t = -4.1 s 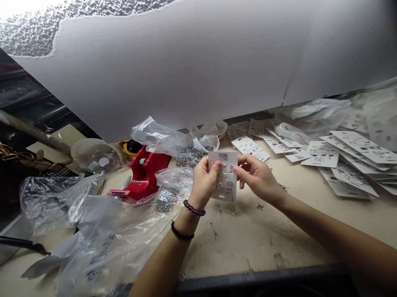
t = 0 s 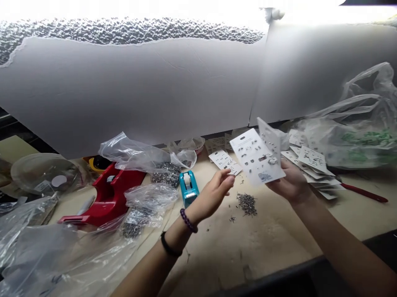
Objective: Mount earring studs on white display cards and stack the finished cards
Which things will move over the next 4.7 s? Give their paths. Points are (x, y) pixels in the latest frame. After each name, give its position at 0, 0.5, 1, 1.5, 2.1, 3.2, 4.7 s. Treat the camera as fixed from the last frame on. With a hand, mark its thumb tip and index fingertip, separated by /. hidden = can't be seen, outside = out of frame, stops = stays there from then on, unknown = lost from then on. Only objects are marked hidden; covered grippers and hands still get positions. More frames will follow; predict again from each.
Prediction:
white earring display card: (257, 157) (254, 159) (268, 152) (278, 173) (255, 155) (152, 173) (154, 174)
white earring display card: hidden (269, 160) (272, 173) (281, 200) (297, 209) hidden hidden
left hand: (233, 177)/(235, 171) (252, 167)/(245, 169) (263, 174)/(257, 173) (257, 180)/(255, 182) (252, 165)/(246, 164) (161, 190)/(156, 179) (163, 188)/(159, 180)
right hand: (268, 158)/(260, 154) (271, 162)/(270, 161) (288, 165)/(285, 161) (307, 180)/(305, 178) (317, 184)/(314, 182) (199, 210)/(201, 214) (186, 200)/(190, 195)

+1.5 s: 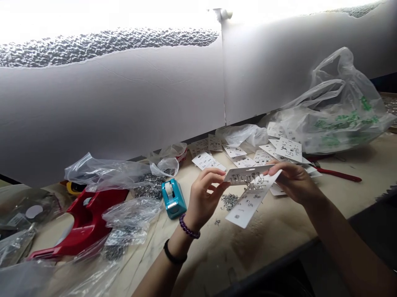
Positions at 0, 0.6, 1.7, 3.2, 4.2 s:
white earring display card: (247, 174) (227, 157) (121, 193) (125, 193) (129, 193)
white earring display card: (252, 200) (266, 207) hidden hidden hidden
left hand: (227, 184)/(226, 186) (225, 168)/(221, 167) (131, 210)/(128, 197) (135, 206)/(133, 198) (137, 205)/(135, 198)
right hand: (273, 177)/(272, 175) (282, 180)/(280, 178) (179, 221)/(183, 225) (165, 213)/(171, 206) (169, 215)/(173, 210)

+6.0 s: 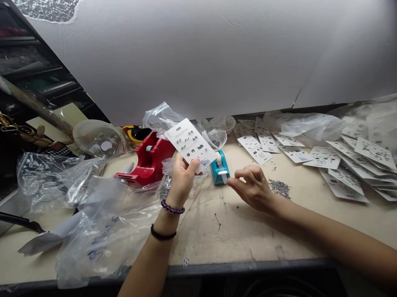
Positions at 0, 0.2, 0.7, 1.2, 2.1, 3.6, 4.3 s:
white earring display card: (191, 145) (192, 145) (195, 146) (197, 148) (234, 172) (238, 178) (230, 163)
left hand: (199, 157)/(193, 151) (200, 157)/(194, 150) (202, 158)/(195, 152) (204, 159)/(197, 152) (226, 185)/(232, 168) (229, 188)/(236, 176) (228, 178)/(227, 165)
right hand: (232, 181)/(230, 182) (231, 182)/(229, 183) (232, 180)/(228, 181) (233, 185)/(231, 186) (245, 175)/(242, 175) (247, 184)/(239, 189) (241, 182)/(236, 168)

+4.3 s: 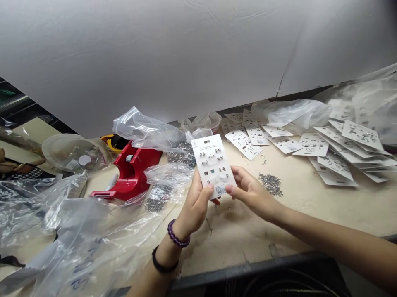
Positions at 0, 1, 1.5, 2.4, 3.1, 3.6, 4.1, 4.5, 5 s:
white earring display card: (213, 166) (219, 168) (222, 170) (223, 170) (226, 175) (218, 174) (186, 159) stops
left hand: (213, 183)/(212, 168) (218, 189)/(219, 178) (220, 190)/(223, 179) (220, 195)/(223, 181) (232, 203)/(227, 176) (215, 178)/(216, 173) (184, 166)/(181, 160) (183, 165)/(182, 161) (179, 165)/(179, 160)
right hand: (225, 186)/(221, 170) (222, 183)/(222, 185) (222, 182)/(223, 187) (219, 186)/(220, 183) (229, 185)/(223, 177) (227, 184)/(217, 179) (212, 182)/(213, 170) (208, 177)/(210, 174) (209, 177)/(211, 176)

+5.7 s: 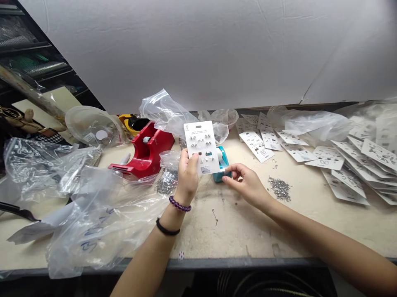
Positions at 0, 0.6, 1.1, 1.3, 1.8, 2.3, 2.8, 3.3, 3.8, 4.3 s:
white earring display card: (202, 148) (203, 148) (208, 150) (223, 154) (234, 166) (233, 166) (232, 167) (230, 167) (230, 171) (235, 179)
left hand: (197, 153)/(197, 148) (199, 152)/(199, 148) (204, 155)/(203, 149) (219, 162)/(219, 152) (220, 161)/(220, 155) (224, 164)/(221, 157) (227, 171)/(230, 166) (228, 173)/(227, 175) stops
right hand: (224, 178)/(225, 173) (227, 174)/(227, 181) (236, 182)/(236, 182) (244, 169)/(245, 149) (270, 154)/(267, 149) (242, 166)/(238, 148) (239, 169)/(233, 153) (236, 172)/(230, 158) (234, 174)/(232, 160) (241, 173)/(235, 163)

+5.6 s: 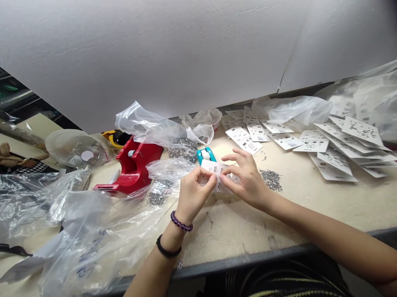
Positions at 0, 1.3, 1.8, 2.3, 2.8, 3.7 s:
white earring display card: (217, 175) (218, 175) (219, 176) (219, 177) (218, 178) (177, 150)
left hand: (216, 176)/(214, 178) (215, 178)/(212, 181) (214, 176)/(202, 164) (211, 170)/(207, 164) (218, 175)/(211, 172) (167, 155)/(161, 152)
right hand: (222, 176)/(223, 179) (220, 178)/(223, 182) (221, 176)/(231, 172) (218, 181)/(217, 167) (220, 177)/(219, 174) (214, 172)/(217, 169)

